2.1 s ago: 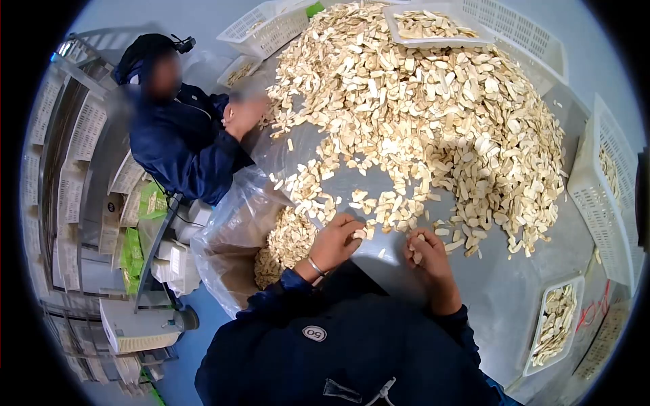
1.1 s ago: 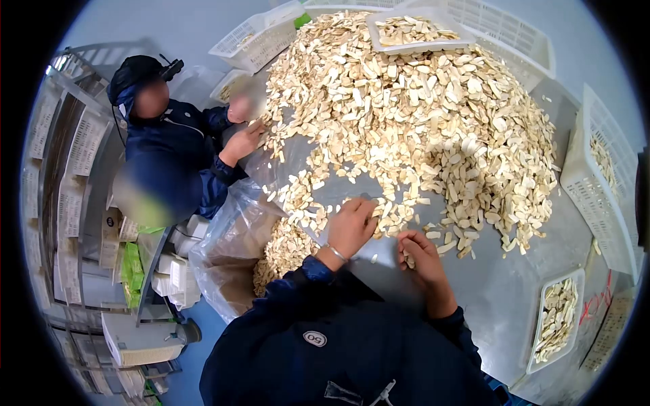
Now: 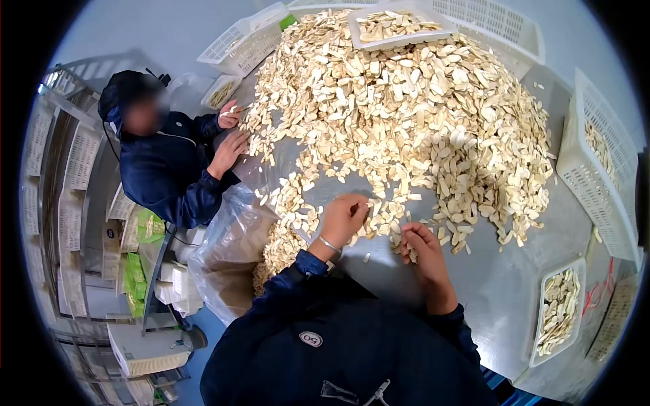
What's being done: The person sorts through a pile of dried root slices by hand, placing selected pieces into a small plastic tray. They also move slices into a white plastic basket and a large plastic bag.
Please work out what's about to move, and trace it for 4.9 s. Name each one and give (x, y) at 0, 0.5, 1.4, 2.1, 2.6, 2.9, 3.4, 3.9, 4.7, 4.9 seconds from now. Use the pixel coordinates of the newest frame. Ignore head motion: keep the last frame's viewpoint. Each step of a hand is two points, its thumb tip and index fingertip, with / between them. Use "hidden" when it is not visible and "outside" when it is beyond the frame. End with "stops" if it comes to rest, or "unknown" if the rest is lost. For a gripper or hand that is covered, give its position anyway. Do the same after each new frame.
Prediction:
handful of dried root slices: (409, 251) (408, 251) (427, 244) (424, 245) (425, 245) (424, 246) (424, 245) (424, 248) (423, 249) (447, 256)
left hand: (365, 208)/(364, 202) (364, 215)/(366, 210) (407, 233)/(409, 211) (377, 221)/(377, 207) (362, 213)/(364, 202) (358, 216)/(359, 204) (366, 228)/(366, 222) (372, 223)/(374, 217) (417, 233)/(414, 227) (398, 228)/(395, 222)
right hand: (408, 233)/(403, 230) (409, 231)/(401, 231) (437, 220)/(430, 229) (431, 222)/(423, 231) (430, 224)/(423, 232) (429, 224)/(421, 232) (429, 224)/(420, 233) (428, 228)/(419, 239) (435, 227)/(416, 232) (464, 234)/(450, 233)

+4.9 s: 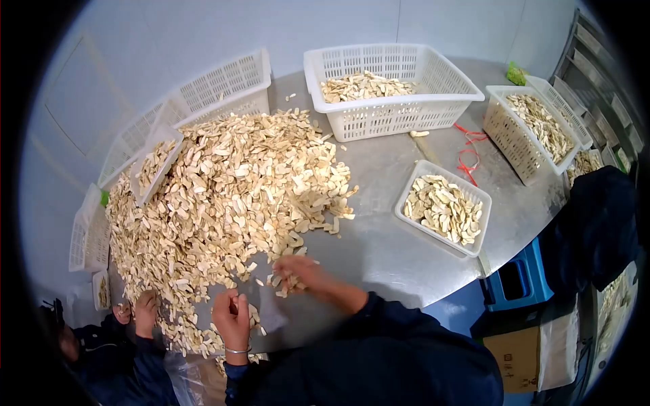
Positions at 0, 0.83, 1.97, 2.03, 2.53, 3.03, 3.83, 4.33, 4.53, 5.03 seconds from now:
left hand: (242, 297)/(238, 295) (276, 333)/(272, 325) unknown
right hand: (282, 261)/(277, 269) (398, 210)/(401, 194) unknown

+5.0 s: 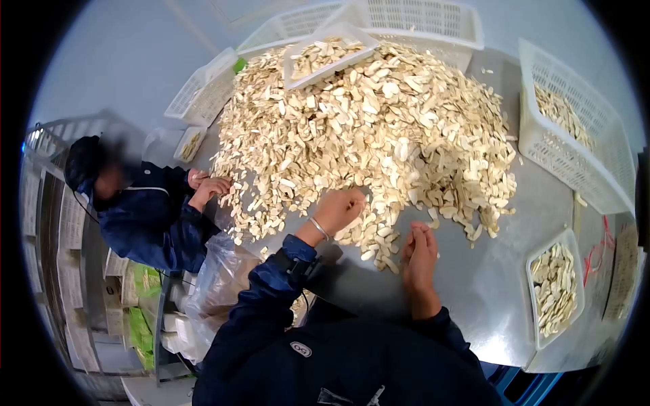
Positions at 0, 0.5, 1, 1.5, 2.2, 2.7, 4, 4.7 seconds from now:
long pale root slice: hidden hidden hidden hidden hidden hidden (357, 239) (377, 241)
left hand: (362, 205)/(360, 201) (346, 159)/(345, 155) (392, 243)/(395, 235) (332, 146)/(334, 137) (336, 210)/(341, 203) (338, 227)/(337, 220) (360, 250)/(360, 245) (370, 256)/(375, 240)
right hand: (417, 228)/(413, 225) (424, 228)/(420, 225) (428, 228)/(425, 224) (426, 229)/(423, 224) (406, 231)/(400, 230) (401, 233)/(396, 231) (370, 250)/(373, 243) (374, 250)/(377, 243)

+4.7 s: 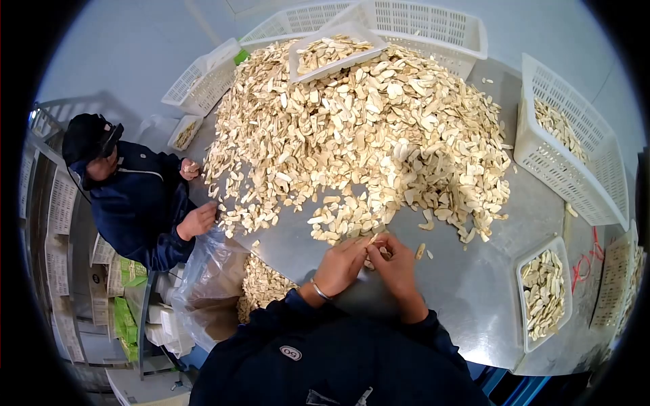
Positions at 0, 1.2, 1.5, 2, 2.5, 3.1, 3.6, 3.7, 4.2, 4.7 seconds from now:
long pale root slice: (374, 239) (367, 243) (366, 244) (315, 233) (305, 230) (293, 227) stops
left hand: (367, 253)/(372, 237) (350, 247)/(356, 238) (352, 247)/(355, 241) (312, 247)/(312, 241) (316, 222)/(314, 217) (327, 239)/(328, 235) (336, 233)/(342, 228) (334, 236)/(340, 230) (354, 235)/(354, 226) (342, 233)/(343, 230)
right hand: (370, 247)/(373, 240) (378, 239)/(376, 239) stops

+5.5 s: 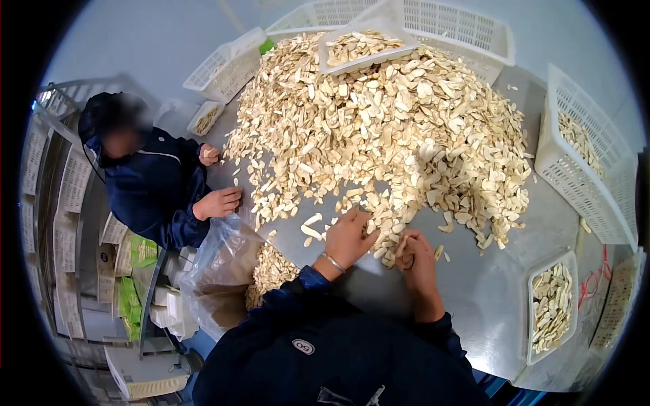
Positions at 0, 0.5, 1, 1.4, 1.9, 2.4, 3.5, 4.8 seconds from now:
oval dried root slice: hidden (380, 233) (385, 247) (401, 246) (409, 249) hidden hidden hidden
left hand: (373, 229)/(369, 221) (373, 232)/(372, 230) (383, 252)/(383, 248) (363, 236)/(361, 238) (349, 201)/(350, 199) (371, 203)/(371, 201) (376, 229)/(380, 224) (344, 224)/(342, 217)
right hand: (408, 235)/(401, 233) (396, 239)/(392, 234) (392, 243)/(388, 241) (405, 235)/(400, 235) (410, 235)/(403, 238) (407, 236)/(404, 238) (415, 240)/(416, 235) (408, 241)/(406, 237)

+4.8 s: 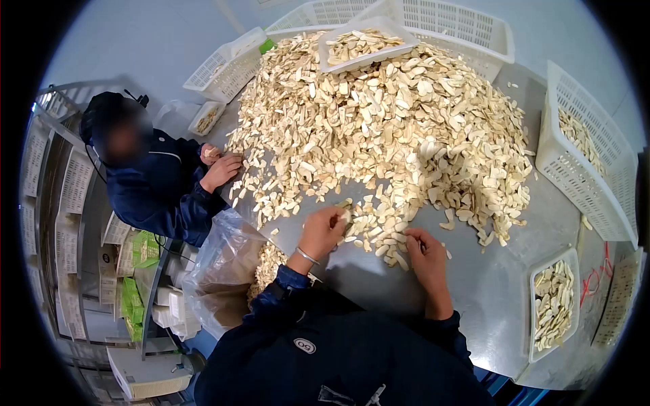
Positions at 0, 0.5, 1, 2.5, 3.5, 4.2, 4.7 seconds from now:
left hand: (345, 221)/(343, 215) (370, 216)/(375, 213) (367, 213)/(366, 210) (303, 230)/(301, 226) (303, 222)/(302, 217) (339, 239)/(341, 233) (336, 232)/(334, 225)
right hand: (410, 238)/(408, 234) (399, 242)/(395, 248) (404, 238)/(399, 244) (397, 217)/(390, 218) (410, 241)/(404, 238) (390, 252)/(383, 248) (407, 241)/(401, 239)

